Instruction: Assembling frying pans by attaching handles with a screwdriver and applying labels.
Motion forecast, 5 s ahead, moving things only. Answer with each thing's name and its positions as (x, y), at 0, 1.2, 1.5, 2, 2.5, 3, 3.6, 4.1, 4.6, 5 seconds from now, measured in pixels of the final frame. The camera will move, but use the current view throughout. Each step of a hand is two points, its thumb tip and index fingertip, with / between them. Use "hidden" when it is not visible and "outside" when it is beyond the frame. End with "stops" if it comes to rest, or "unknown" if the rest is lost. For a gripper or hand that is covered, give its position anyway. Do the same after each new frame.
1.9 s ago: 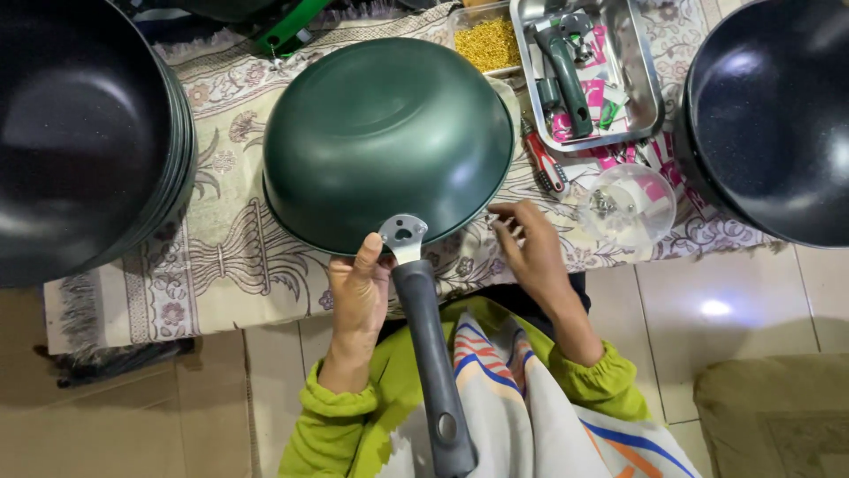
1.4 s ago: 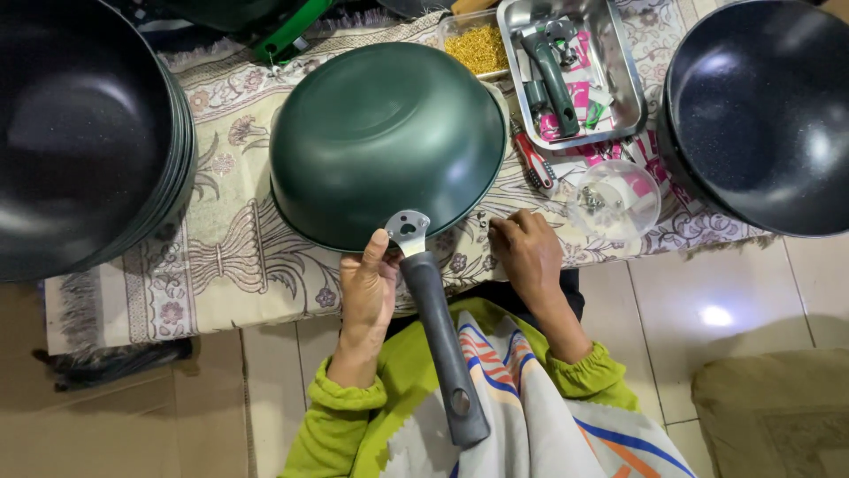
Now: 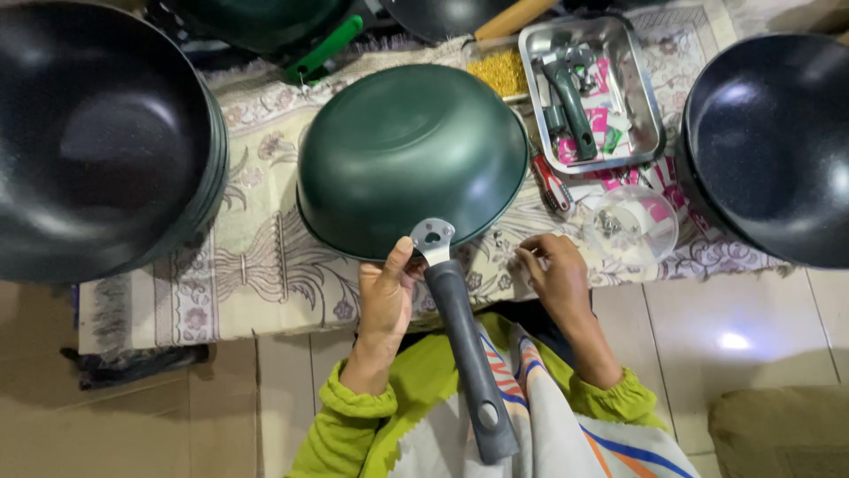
left hand: (406, 239)/(402, 222) (407, 242)/(413, 243) (407, 244)/(415, 243) (403, 248)/(413, 244) (403, 247)/(415, 243) (401, 244)/(412, 239) (401, 249)/(412, 243) (399, 249)/(407, 246) (396, 251)/(411, 249) (398, 253)/(411, 253)
right hand: (516, 249)/(522, 247) (396, 250)/(404, 246) (396, 253)/(407, 247) (401, 255)/(415, 244) (398, 251)/(420, 246) (400, 260)/(413, 245) (397, 260)/(413, 249) (410, 252)/(419, 247) (407, 251)/(412, 256) (402, 259)/(415, 257)

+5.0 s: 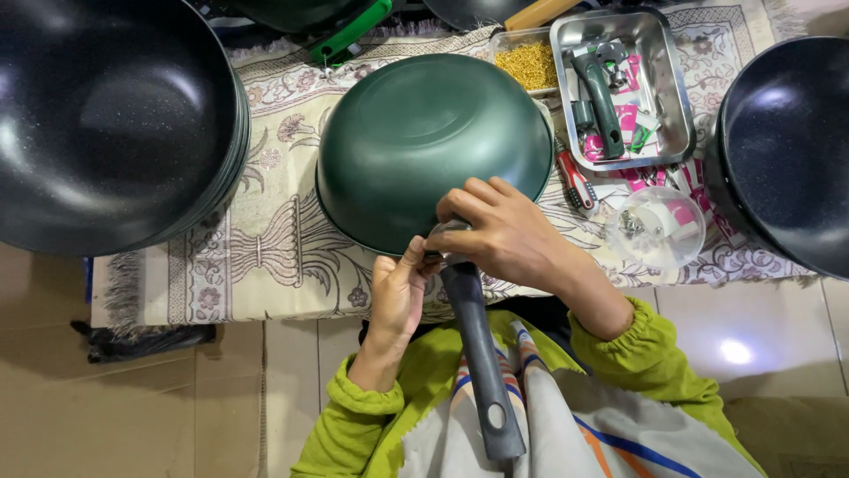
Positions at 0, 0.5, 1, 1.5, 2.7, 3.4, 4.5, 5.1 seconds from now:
left hand: (419, 241)/(432, 241) (419, 239)/(431, 240) (411, 241)/(420, 237) (416, 242)/(424, 238) (399, 239)/(425, 228) (409, 240)/(435, 239) stops
right hand: (432, 245)/(444, 244) (424, 244)/(441, 242) (466, 227)/(463, 213) (457, 241)/(460, 237) (509, 242)/(529, 233) (513, 229)/(525, 230) (483, 237)/(485, 218) (461, 237)/(460, 211)

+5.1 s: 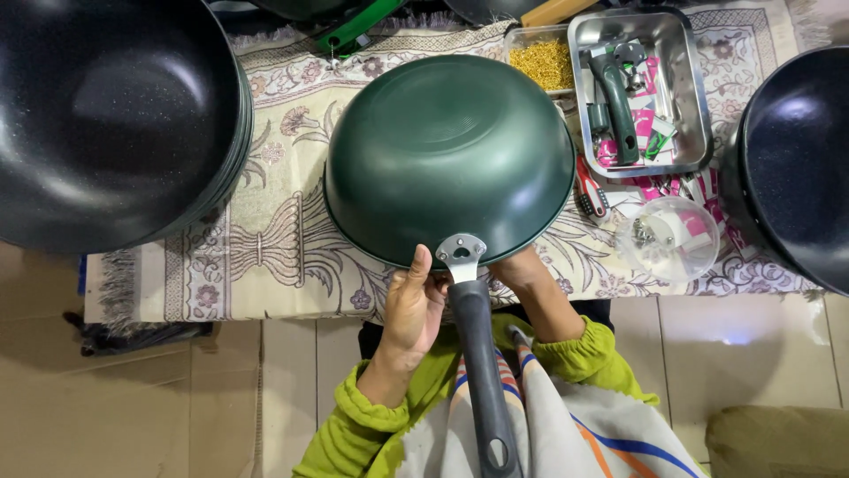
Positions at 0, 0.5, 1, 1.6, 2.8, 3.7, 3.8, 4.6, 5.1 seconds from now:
left hand: (424, 249)/(441, 271) (421, 251)/(440, 266) (434, 243)/(449, 262) (423, 244)/(442, 252) (429, 246)/(443, 234) (429, 251)/(437, 237) (428, 252)/(436, 238) (429, 250)/(437, 236) (429, 254)/(441, 247)
right hand: (472, 251)/(472, 224) (477, 275)/(476, 235) (487, 270)/(498, 215) (519, 250)/(522, 232) (570, 235)/(578, 230) (463, 241)/(468, 238) (461, 241)/(464, 239) (462, 243)/(465, 246) (461, 245)/(462, 250)

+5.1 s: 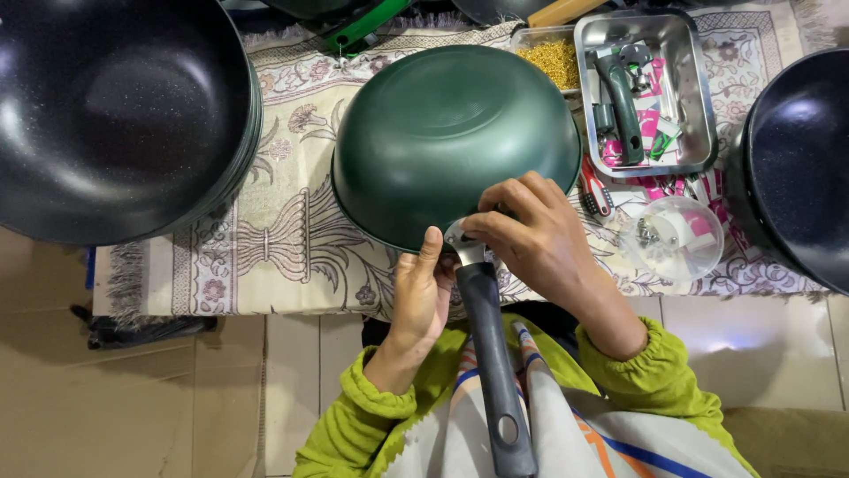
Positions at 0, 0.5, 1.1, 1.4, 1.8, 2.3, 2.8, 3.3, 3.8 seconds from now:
right hand: (467, 221)/(468, 226) (537, 214)/(549, 208) (474, 275)/(480, 270) (473, 275)/(480, 274) (483, 267)/(486, 269) (508, 228)/(513, 223) (459, 227)/(463, 225) stops

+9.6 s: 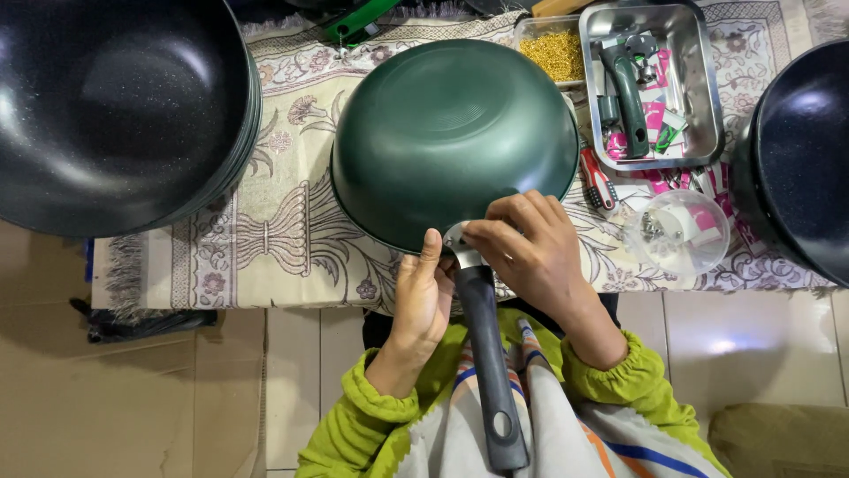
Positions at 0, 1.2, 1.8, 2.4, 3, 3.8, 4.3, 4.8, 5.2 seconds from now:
green frying pan with grey and green handle: (454, 146) (454, 147) (453, 148) (446, 147) (456, 223) (451, 243) (459, 231) (470, 227) (477, 226)
left hand: (433, 238)/(444, 228) (433, 235)/(444, 224) (435, 238)/(444, 225) (417, 230)/(440, 222) (304, 270)/(330, 248) (318, 253)/(337, 215) outside (605, 424)/(628, 427) (349, 281)/(337, 269)
right hand: (469, 228)/(465, 227) (473, 227)/(466, 232) (470, 229)/(470, 227) (495, 226)/(495, 205) (507, 154)/(566, 88) (556, 165)/(564, 145) (545, 154)/(551, 129) (558, 155)/(566, 136) (608, 151)/(613, 144)

